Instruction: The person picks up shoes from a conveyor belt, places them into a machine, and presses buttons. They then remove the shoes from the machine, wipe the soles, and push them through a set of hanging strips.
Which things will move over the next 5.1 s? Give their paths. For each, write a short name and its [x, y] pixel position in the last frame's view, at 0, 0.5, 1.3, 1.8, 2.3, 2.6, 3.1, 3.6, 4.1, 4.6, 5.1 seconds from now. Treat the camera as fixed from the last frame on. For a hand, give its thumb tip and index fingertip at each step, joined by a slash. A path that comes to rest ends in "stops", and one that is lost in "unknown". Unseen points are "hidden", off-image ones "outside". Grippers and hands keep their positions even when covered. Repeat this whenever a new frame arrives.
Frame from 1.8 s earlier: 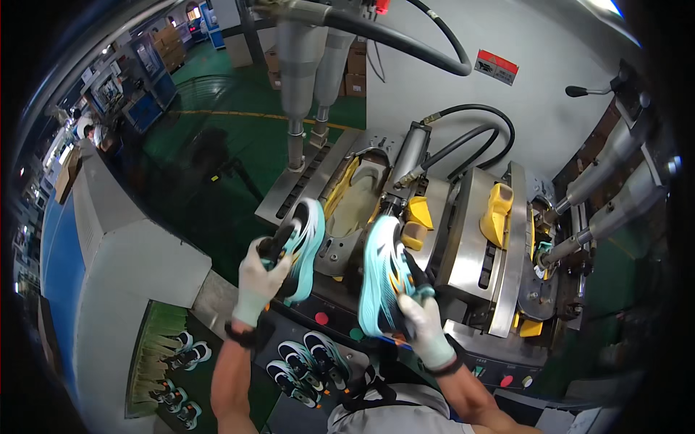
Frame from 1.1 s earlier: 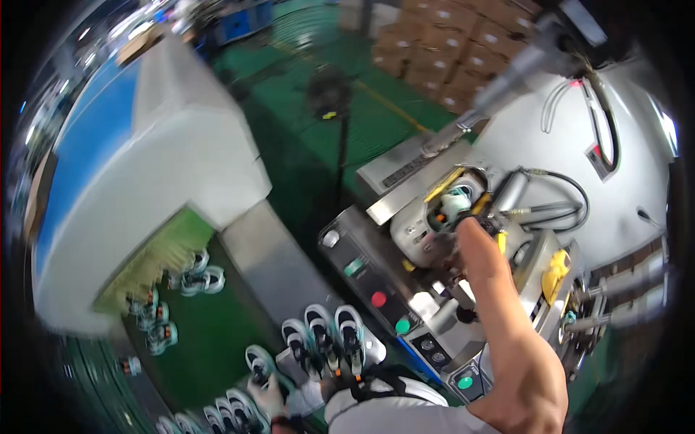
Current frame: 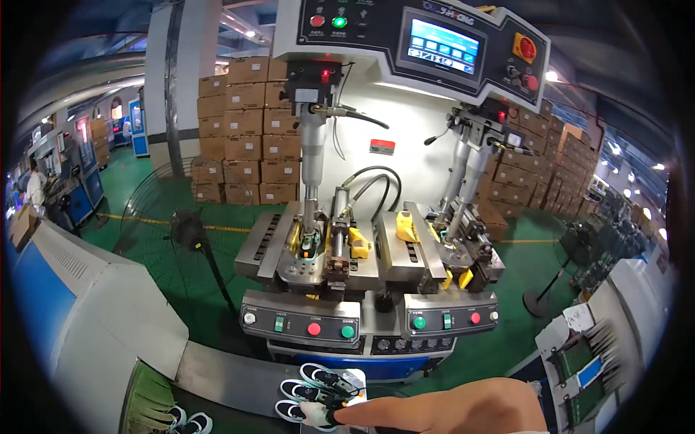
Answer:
teal and black sneaker: [324, 422] [346, 392] [590, 340] [593, 323] stops
teal and black sneaker: [295, 411] [373, 393] [597, 386] [607, 354] stops
teal and black sneaker: [434, 249] [434, 249] [434, 249] [434, 249] [434, 249] [434, 249] [434, 249] [434, 249] [434, 249] [427, 260] [387, 352]
teal and black sneaker: [195, 425] [195, 425] [195, 425] [195, 425] [195, 425] [195, 425] outside [390, 377] [492, 294] [489, 291] [423, 262]
left hand: outside [354, 415]/[351, 413] [572, 358]/[572, 345] [564, 361]/[567, 344] outside outside outside [372, 405]/[373, 387] [428, 268]/[413, 261] [414, 259]/[408, 263] [360, 378]/[353, 376]
right hand: [296, 420]/[302, 415] [384, 391]/[382, 384] [597, 387]/[601, 396] [596, 358]/[605, 355] [452, 393]/[449, 386] [432, 395]/[433, 390] [422, 403]/[426, 396] [387, 385]/[364, 391] [503, 314]/[484, 313] [491, 315]/[483, 313] [416, 268]/[426, 265]

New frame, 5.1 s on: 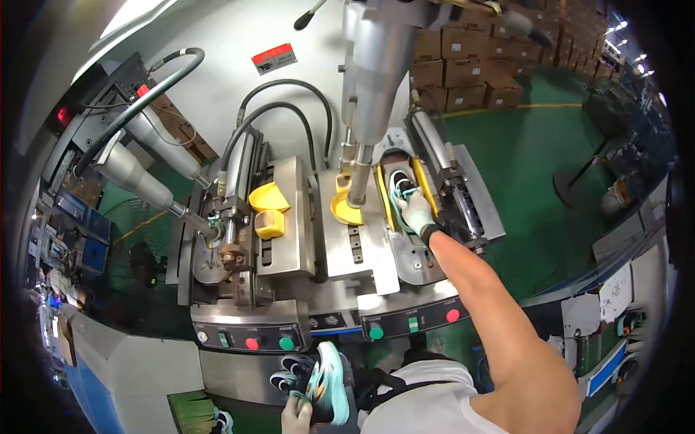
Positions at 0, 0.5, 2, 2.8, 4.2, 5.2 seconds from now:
teal and black sneaker: [214, 230] [214, 230] [214, 230] [214, 230] [214, 230] [229, 240]
teal and black sneaker: [285, 382] [285, 382] [542, 403] [620, 371] stops
teal and black sneaker: [327, 385] [301, 420] [516, 390] [617, 328] stops
teal and black sneaker: [404, 195] [295, 285] stops
teal and black sneaker: [223, 422] [223, 422] [223, 422] [223, 422] [279, 415] [323, 298]
left hand: [305, 405]/[304, 397] [315, 421]/[305, 425] [493, 408]/[502, 384] [546, 380]/[557, 361] [285, 422]/[281, 411] [226, 237]/[212, 230]
right hand: [399, 200]/[416, 190] [359, 268]/[363, 235] [545, 407]/[548, 398] [592, 364]/[607, 354] [318, 388]/[318, 385] [364, 331]/[360, 302]

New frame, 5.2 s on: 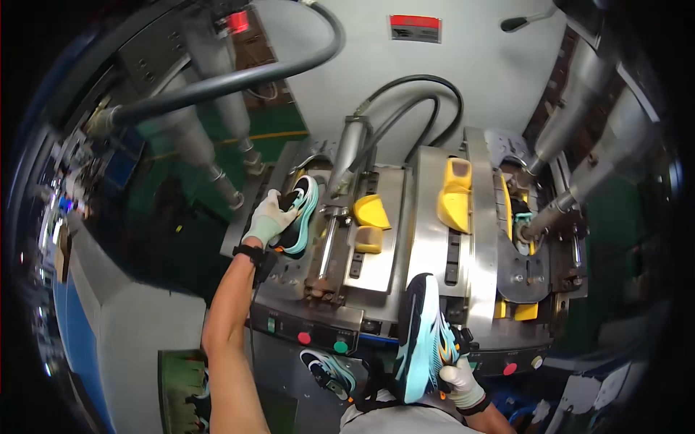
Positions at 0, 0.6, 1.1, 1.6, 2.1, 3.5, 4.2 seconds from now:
teal and black sneaker: [296, 215] [287, 394] [303, 409] [308, 399] [297, 393] [587, 422] hidden
teal and black sneaker: [425, 337] [285, 222] [284, 237] [211, 333] [211, 333] hidden hidden
left hand: [295, 210]/[277, 195] [288, 400]/[273, 398] [317, 414]/[303, 418] [325, 406]/[312, 407] [304, 403]/[298, 398] outside/[585, 414] outside
right hand: [438, 370]/[434, 335] [311, 201]/[315, 198] [308, 224]/[310, 222] [357, 344]/[347, 315] [332, 371]/[341, 360] unknown

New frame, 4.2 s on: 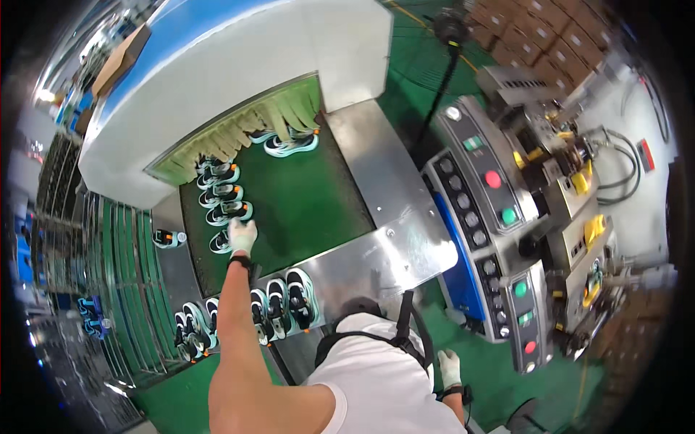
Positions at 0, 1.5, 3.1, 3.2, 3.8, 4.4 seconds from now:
teal and black sneaker: [228, 240] [550, 369] [593, 288] stops
teal and black sneaker: [291, 143] [291, 143] [291, 143] [291, 143] [311, 163] [466, 225]
left hand: [251, 220]/[239, 218] [584, 285]/[587, 267] [348, 240]/[333, 230] [338, 229]/[322, 218] [308, 179]/[302, 166] [441, 233]/[463, 214]
right hand: [439, 351]/[445, 347] [527, 377]/[530, 369] [496, 290]/[524, 275] [493, 294]/[522, 278] [464, 338]/[481, 331] [442, 243]/[454, 229]

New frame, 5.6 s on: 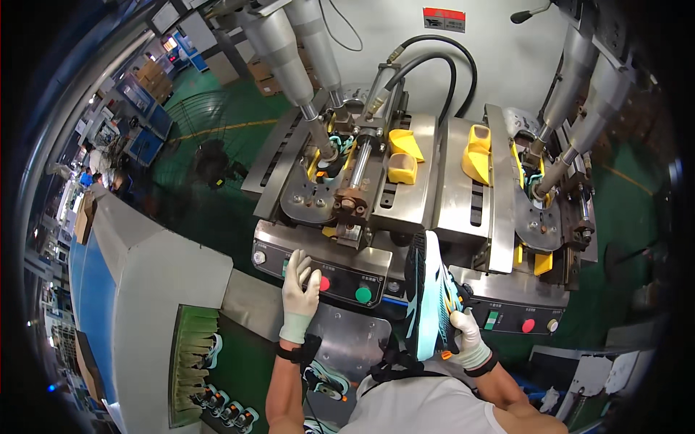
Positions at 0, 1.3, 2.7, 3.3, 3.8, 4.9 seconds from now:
teal and black sneaker: [326, 381] [326, 381] [326, 381] [331, 361] [314, 374] [314, 374]
teal and black sneaker: [336, 153] [322, 188] [308, 392] [302, 395] stops
teal and black sneaker: [433, 295] [404, 252] [329, 155] stops
teal and black sneaker: [245, 419] [245, 419] [245, 419] [250, 421] [273, 409] [545, 341]
left hand: [316, 272]/[298, 251] [305, 195]/[308, 194] [336, 395]/[321, 397] [250, 423]/[245, 423] [254, 404]/[260, 402] [495, 289]/[499, 267]
right hand: [450, 317]/[438, 295] [418, 272]/[415, 255] [383, 287]/[370, 257] [344, 372]/[342, 350] [285, 420]/[275, 393] [541, 365]/[532, 341]

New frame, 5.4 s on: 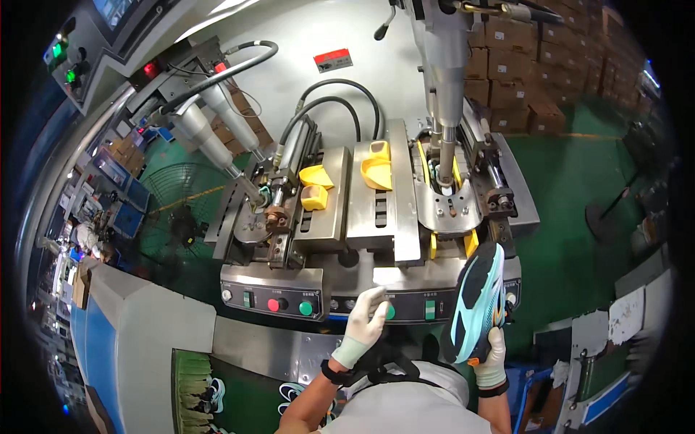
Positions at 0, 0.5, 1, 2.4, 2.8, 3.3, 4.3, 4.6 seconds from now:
teal and black sneaker: [295, 392] [295, 392] [295, 392] [295, 392] [295, 392] [307, 401] [512, 388] [606, 367]
teal and black sneaker: [439, 174] [439, 174] [439, 174] [328, 372] [321, 365] [320, 374] [528, 418] hidden
teal and black sneaker: [478, 304] [456, 307] [488, 291] [428, 200] [412, 206] hidden hidden hidden
left hand: [385, 305]/[382, 290] [362, 312]/[361, 298] [426, 215]/[417, 201] [325, 383]/[320, 379] [342, 373]/[320, 379] [330, 400]/[311, 407] [487, 407]/[500, 384] [586, 381]/[601, 353]
right hand: [495, 330]/[484, 309] [465, 334]/[456, 314] [482, 321]/[474, 304] [426, 197]/[438, 196] [399, 258]/[409, 228] [342, 382]/[339, 352] [514, 426]/[518, 419] unknown

